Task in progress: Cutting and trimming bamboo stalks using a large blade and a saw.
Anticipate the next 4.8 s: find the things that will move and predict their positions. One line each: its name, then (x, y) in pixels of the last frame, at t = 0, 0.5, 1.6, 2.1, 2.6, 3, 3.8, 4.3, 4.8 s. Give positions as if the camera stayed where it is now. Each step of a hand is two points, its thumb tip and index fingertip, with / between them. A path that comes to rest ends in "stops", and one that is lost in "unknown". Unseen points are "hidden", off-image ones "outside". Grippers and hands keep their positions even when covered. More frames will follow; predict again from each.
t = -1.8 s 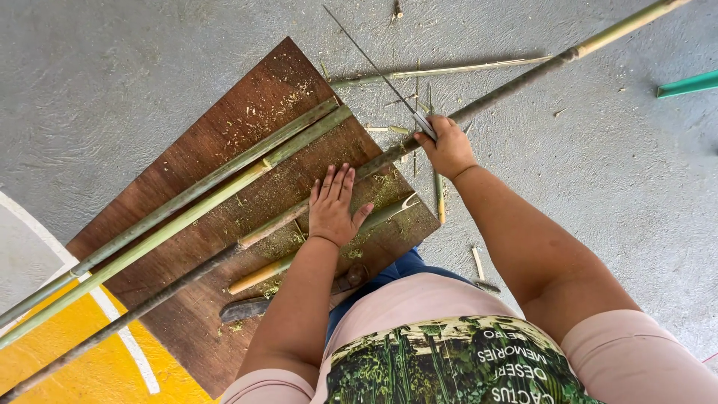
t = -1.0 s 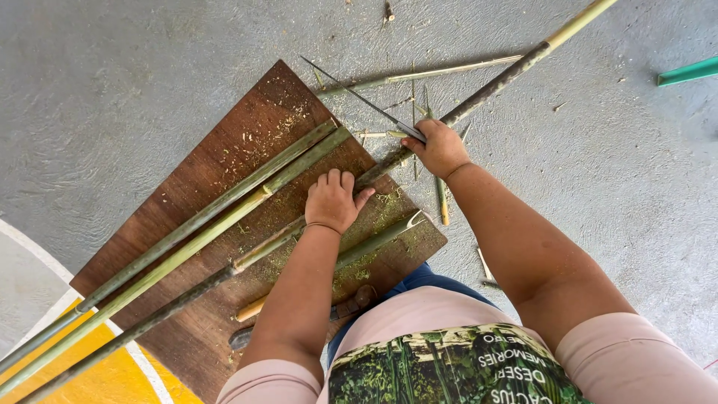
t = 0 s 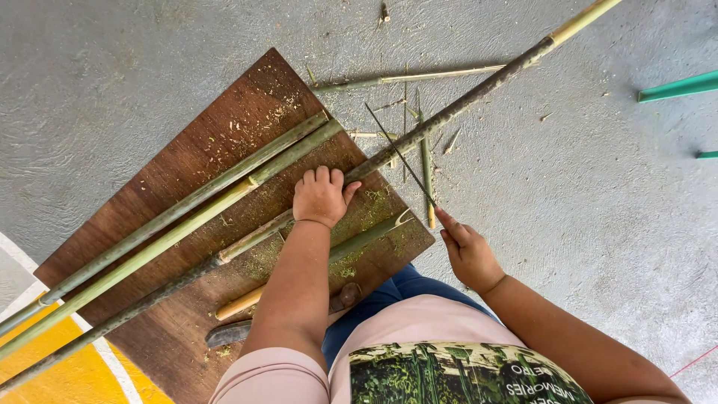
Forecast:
hand saw with gray handle: (413, 173) (415, 185) (405, 176) (408, 179) (409, 182) (409, 178) (400, 163) (396, 158) (386, 142)
right hand: (442, 234)/(438, 208) (444, 248)/(438, 221) (435, 243)/(430, 215) (437, 247)/(433, 219) (438, 250)/(435, 221) (438, 247)/(434, 220) (429, 231)/(424, 205) (427, 226)/(422, 199) (415, 205)/(410, 179)

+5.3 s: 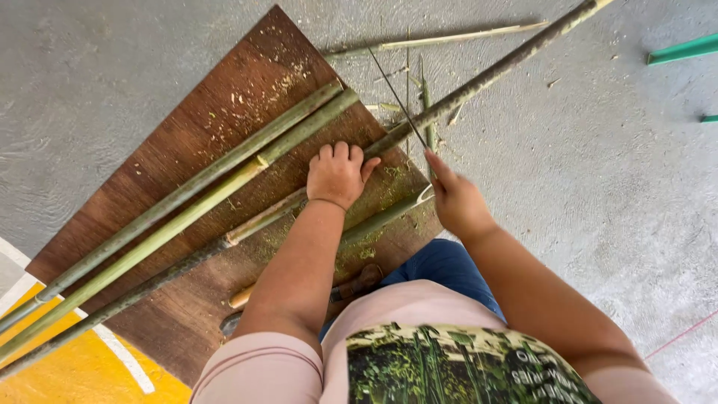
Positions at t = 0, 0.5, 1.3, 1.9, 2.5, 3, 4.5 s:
hand saw with gray handle: (408, 116) (425, 145) (401, 105) (403, 106) (406, 105) (422, 133) (429, 140)
right hand: (433, 181)/(429, 152) (451, 200)/(458, 199) (431, 162)/(442, 167) (432, 164)/(442, 169) (434, 163)/(443, 167) (446, 186)/(459, 192) (459, 201)/(470, 203)

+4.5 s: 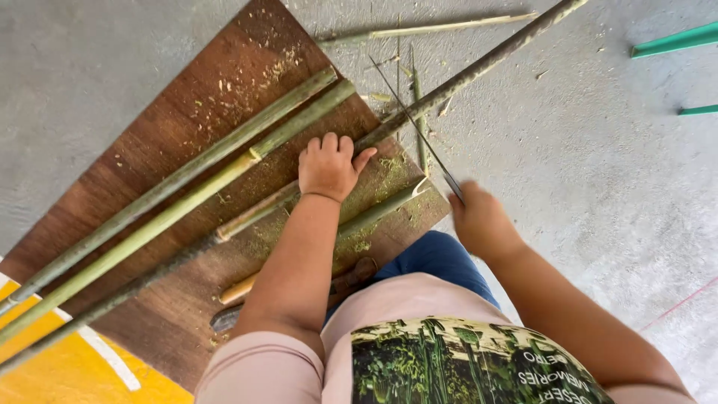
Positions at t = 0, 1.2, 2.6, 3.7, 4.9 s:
hand saw with gray handle: (422, 135) (421, 128) (465, 191) (454, 180) (472, 200)
dark mottled bamboo stalk with pointed tip: (247, 219) (250, 225) (231, 232) (218, 241) (217, 232)
right hand: (453, 196)/(463, 198) (453, 185)/(461, 188) (494, 247)/(505, 249) (483, 230)/(493, 237) (505, 249)/(507, 259)

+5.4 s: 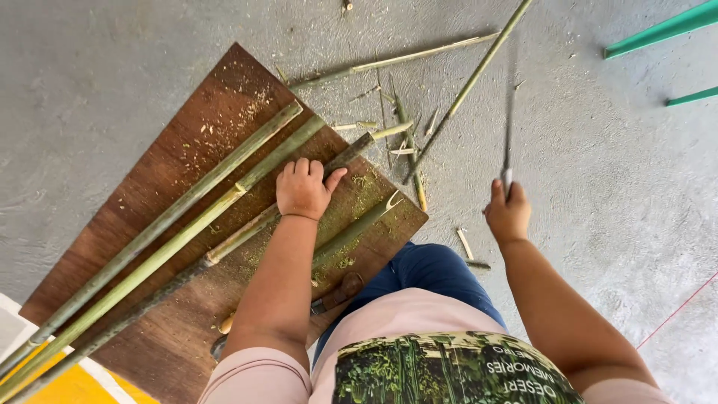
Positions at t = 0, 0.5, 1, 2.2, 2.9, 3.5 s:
hand saw with gray handle: (509, 123) (513, 192) (541, 172) (205, 304) (212, 318) (212, 318)
dark mottled bamboo stalk with pointed tip: (219, 252) (174, 293) (156, 378) outside stops
short split bamboo piece with notched end: (323, 251) (323, 251) (323, 251) (323, 251) (326, 268) (224, 230)
left hand: (344, 170)/(314, 177) (323, 190)/(299, 168) (262, 279)/(229, 265) (253, 365)/(227, 366) (302, 339)/(281, 323) (291, 380)/(265, 384)
right hand: (498, 179)/(498, 192) (517, 228)/(531, 237) (539, 201)/(552, 212) (294, 238)/(277, 201) (369, 247)/(362, 225) (279, 230)/(258, 185)

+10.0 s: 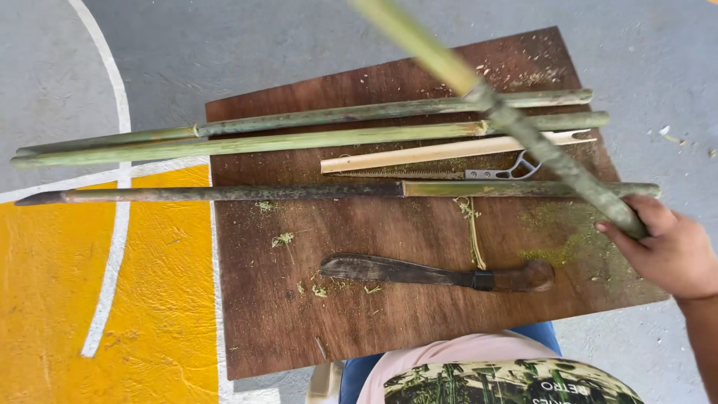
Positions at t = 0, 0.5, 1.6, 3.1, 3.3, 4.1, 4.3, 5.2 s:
dark mottled bamboo stalk with pointed tip: (348, 191) (348, 191) (318, 233) (356, 202) (355, 200) (332, 210) (333, 210) (346, 213)
green bamboo length with mottled end: (477, 92) (317, 291) (356, 312) stops
right hand: (602, 227)/(629, 201) (533, 286)/(528, 249) (470, 374)/(470, 319) (471, 385)/(480, 325) (469, 384)/(477, 323) (459, 384)/(468, 323) (460, 386)/(469, 324) (469, 375)/(489, 331)

